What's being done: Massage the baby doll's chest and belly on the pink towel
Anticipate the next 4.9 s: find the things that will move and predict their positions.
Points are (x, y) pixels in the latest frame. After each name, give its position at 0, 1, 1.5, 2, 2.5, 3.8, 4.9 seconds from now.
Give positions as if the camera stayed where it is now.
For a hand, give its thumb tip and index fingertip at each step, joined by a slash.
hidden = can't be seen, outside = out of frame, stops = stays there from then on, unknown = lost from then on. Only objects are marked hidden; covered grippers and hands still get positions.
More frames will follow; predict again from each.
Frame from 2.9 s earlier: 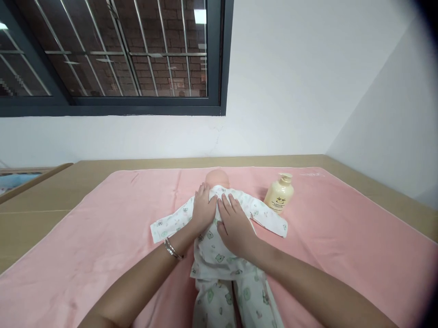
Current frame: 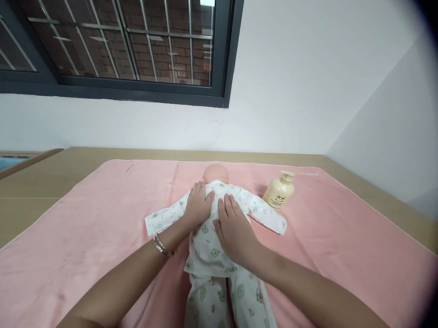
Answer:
left hand: (212, 193)/(206, 183) (214, 200)/(211, 189) (212, 200)/(212, 188) (212, 203)/(215, 192) (211, 200)/(213, 189) (259, 166)/(265, 167) (224, 183)/(239, 183)
right hand: (216, 219)/(220, 199) (221, 203)/(221, 190) (224, 203)/(229, 190) (228, 200)/(221, 187) (222, 205)/(216, 190) (288, 168)/(280, 158) (269, 169)/(272, 176)

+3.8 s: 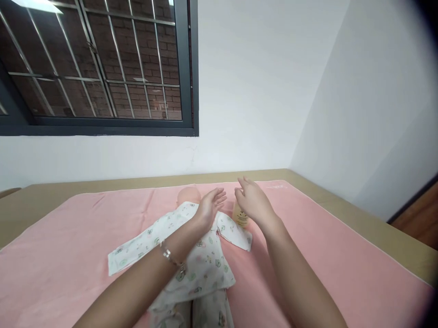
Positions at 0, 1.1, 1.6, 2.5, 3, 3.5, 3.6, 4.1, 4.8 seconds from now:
baby doll in white patterned pajamas: (196, 261) (196, 261) (196, 261) (196, 261) (196, 261) (196, 261) (182, 276) (195, 267) (190, 271)
left hand: (217, 188)/(224, 189) (180, 208)/(197, 206) (171, 204)/(193, 203) unknown
right hand: (238, 187)/(234, 180) (229, 190)/(234, 195) (183, 218)/(184, 195) (147, 289)/(160, 222) outside/(148, 247) (163, 248)/(156, 231) (176, 226)/(170, 217) (189, 216)/(195, 207) (182, 239)/(182, 221)

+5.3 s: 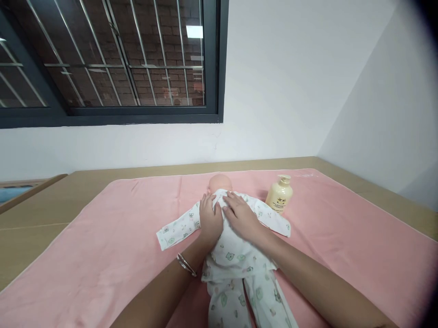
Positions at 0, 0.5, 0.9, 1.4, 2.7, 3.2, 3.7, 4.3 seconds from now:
left hand: (215, 203)/(217, 196) (219, 204)/(220, 195) (220, 204)/(219, 195) (223, 206)/(221, 197) (221, 205)/(220, 195) (227, 212)/(224, 199) (222, 204)/(220, 194) (223, 208)/(221, 198)
right hand: (224, 207)/(221, 197) (227, 207)/(225, 194) (227, 208)/(225, 195) (232, 200)/(231, 190) (228, 207)/(229, 193) (235, 200)/(234, 190) (228, 210)/(226, 198) (230, 204)/(230, 192)

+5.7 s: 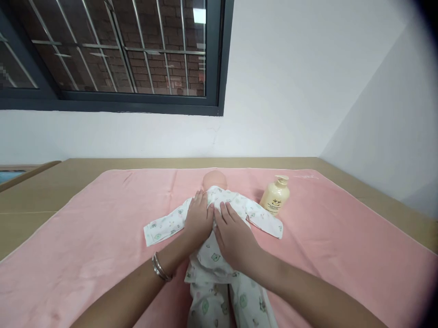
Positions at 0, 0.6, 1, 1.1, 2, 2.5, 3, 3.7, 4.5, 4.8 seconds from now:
left hand: (211, 205)/(207, 192) (212, 204)/(212, 193) (213, 207)/(213, 194) (212, 208)/(211, 195) (210, 211)/(207, 194) (210, 210)/(206, 194) (209, 209)/(207, 194) (209, 207)/(207, 193) (233, 185)/(237, 181) (255, 168)/(265, 171)
right hand: (216, 226)/(214, 208) (218, 220)/(217, 202) (223, 202)/(222, 190) (223, 203)/(224, 191) (227, 202)/(222, 185) (220, 209)/(216, 191) (217, 213)/(213, 199) (235, 274)/(233, 281) (265, 268)/(257, 261) (287, 182)/(280, 170)

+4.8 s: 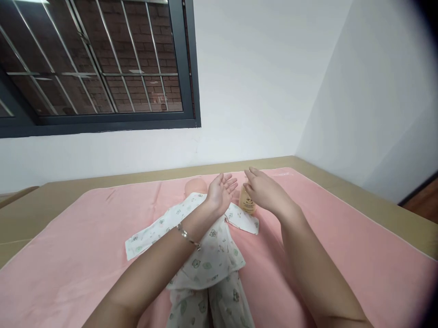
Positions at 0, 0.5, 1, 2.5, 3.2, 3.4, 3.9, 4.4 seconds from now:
left hand: (222, 174)/(234, 175) (228, 174)/(241, 175) (203, 200)/(219, 205) unknown
right hand: (249, 183)/(245, 173) (247, 187)/(246, 177) (239, 184)/(245, 186) (160, 310)/(154, 240) (183, 246)/(180, 214) (188, 248)/(184, 212) (185, 223)/(176, 210) (193, 221)/(197, 204)

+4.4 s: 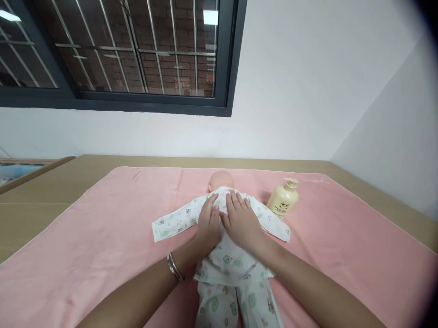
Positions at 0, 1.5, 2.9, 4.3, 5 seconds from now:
right hand: (222, 214)/(226, 197) (223, 210)/(216, 198) (229, 210)/(226, 196) (231, 204)/(233, 190) (229, 212)/(228, 198)

